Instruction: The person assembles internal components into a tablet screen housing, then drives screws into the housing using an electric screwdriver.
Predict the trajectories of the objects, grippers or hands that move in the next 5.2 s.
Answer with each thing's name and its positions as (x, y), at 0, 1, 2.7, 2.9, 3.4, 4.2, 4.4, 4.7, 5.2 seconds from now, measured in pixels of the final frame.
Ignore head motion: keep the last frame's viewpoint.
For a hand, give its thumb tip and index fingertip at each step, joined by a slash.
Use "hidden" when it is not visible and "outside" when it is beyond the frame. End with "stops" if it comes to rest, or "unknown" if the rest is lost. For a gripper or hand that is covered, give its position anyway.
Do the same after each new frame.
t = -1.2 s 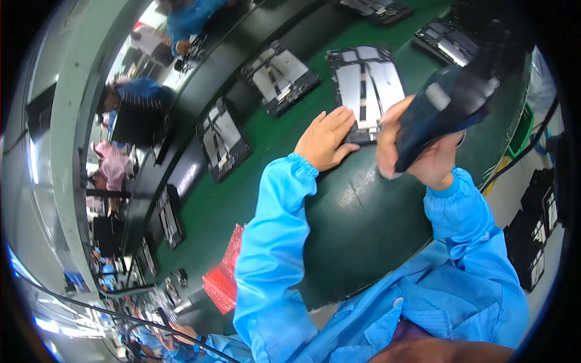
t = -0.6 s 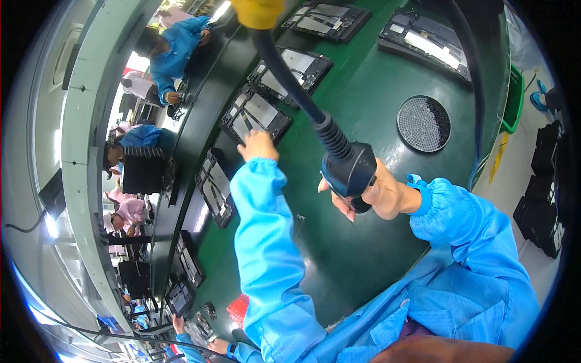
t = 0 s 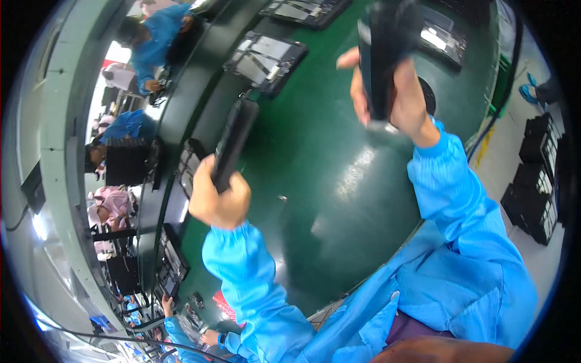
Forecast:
black electric screwdriver: (383, 59) (405, 46) (349, 124) (305, 160) (270, 181) (269, 181) (307, 143) (395, 69) (393, 70)
black tablet housing with silver panel: (234, 143) (352, 163) (346, 180) stops
left hand: (223, 172)/(210, 154) (305, 173)/(276, 151) (311, 185)/(309, 185) (312, 184)/(310, 185) (314, 184)/(314, 185) (287, 194)/(272, 192) (297, 189)/(284, 187) (298, 200)/(290, 197) (292, 209)/(287, 210)
right hand: (412, 60)/(340, 66) (434, 28)/(376, 33) (427, 113)/(304, 119) (318, 140)/(272, 153) (269, 172)/(251, 169) (276, 189)/(257, 185) (329, 104)/(259, 123) (433, 34)/(361, 37) (419, 54)/(366, 56)

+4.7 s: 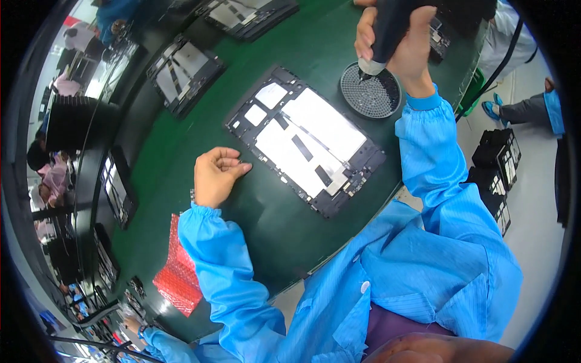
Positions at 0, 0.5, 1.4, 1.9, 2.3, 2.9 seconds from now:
black electric screwdriver: (389, 32) (383, 36) (360, 38) (229, 111) (229, 114) (232, 119)
left hand: (247, 166)/(238, 162) (240, 176)/(234, 177) (281, 164)/(278, 161) (239, 163)/(237, 157) (241, 162)/(240, 156) (238, 171)/(242, 161)
right hand: (439, 12)/outside (417, 26)/(354, 19) (443, 6)/(306, 11) (236, 79)/(207, 104) (231, 81)/(207, 101) (235, 106)/(213, 111)

